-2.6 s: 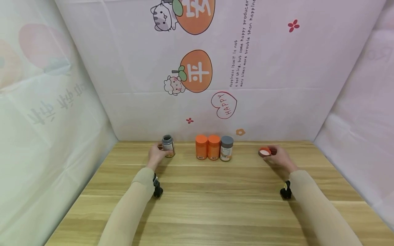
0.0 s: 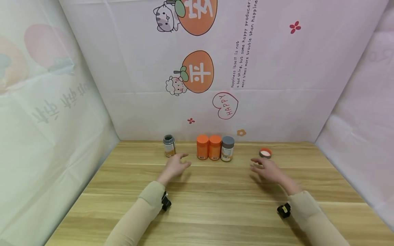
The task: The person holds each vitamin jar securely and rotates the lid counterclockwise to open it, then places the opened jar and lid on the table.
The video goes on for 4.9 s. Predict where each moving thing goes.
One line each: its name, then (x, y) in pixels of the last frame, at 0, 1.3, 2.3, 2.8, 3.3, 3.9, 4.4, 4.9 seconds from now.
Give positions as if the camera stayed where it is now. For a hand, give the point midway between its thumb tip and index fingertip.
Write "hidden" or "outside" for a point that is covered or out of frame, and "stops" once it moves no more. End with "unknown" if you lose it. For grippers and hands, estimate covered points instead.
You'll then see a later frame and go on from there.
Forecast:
orange vitamin jar: (203, 148) (203, 148) (202, 147) (203, 148) (201, 151) (201, 152) (202, 154) (204, 155)
left hand: (193, 158) (200, 150) (208, 150) (207, 150) (206, 153) (206, 154) (206, 156) (207, 158)
right hand: (255, 163) (244, 162) (243, 162) (243, 162) (241, 161) (240, 161) (237, 161) (236, 160)

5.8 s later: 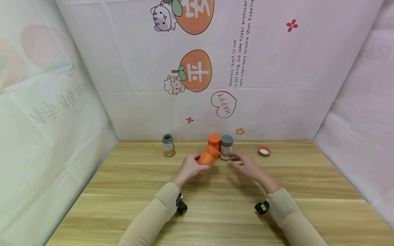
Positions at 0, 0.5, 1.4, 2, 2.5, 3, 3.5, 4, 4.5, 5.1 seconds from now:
orange vitamin jar: (208, 159) (210, 161) (211, 165) (213, 168) stops
left hand: (212, 162) (213, 164) (215, 170) (218, 171) (217, 173) stops
right hand: (231, 159) (228, 159) (225, 157) (222, 158) (221, 161) stops

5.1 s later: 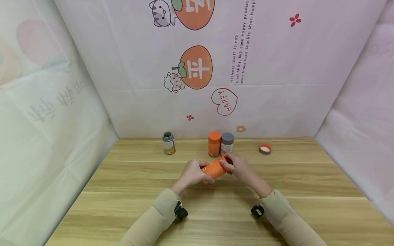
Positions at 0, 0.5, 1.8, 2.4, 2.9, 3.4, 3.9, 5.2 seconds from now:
right hand: (224, 161) (224, 161) (227, 157) (229, 162) (228, 162) (229, 164) (230, 167) (230, 160)

